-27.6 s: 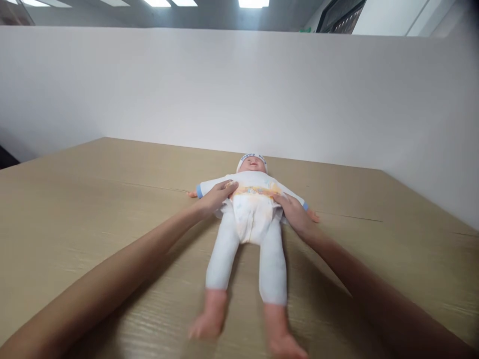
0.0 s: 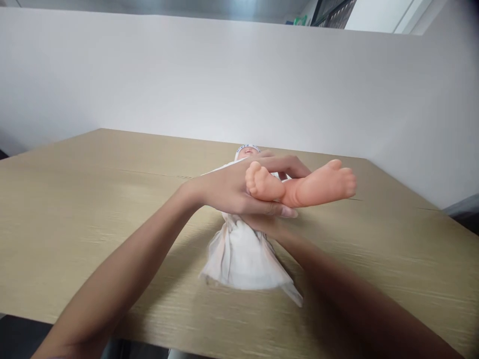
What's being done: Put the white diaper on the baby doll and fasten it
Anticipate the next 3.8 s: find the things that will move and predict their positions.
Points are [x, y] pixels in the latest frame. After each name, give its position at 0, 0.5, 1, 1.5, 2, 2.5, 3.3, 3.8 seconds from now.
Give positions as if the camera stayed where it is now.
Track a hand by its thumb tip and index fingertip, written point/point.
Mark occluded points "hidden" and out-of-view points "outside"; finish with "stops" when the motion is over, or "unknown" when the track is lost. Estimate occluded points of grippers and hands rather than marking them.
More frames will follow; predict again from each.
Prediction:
baby doll in white outfit: [258, 183] [255, 187] [255, 196] [252, 197] stops
white diaper with orange print: [245, 276] [248, 248] [251, 248] [251, 248] [251, 248] [254, 232] [249, 201] [247, 201]
left hand: [294, 217]/[310, 193] [287, 231]/[299, 205] [241, 257]/[245, 241] [207, 265]/[234, 259] [215, 268]/[240, 268] [234, 233]/[235, 234] [241, 170]/[231, 186] [237, 172]/[240, 188]

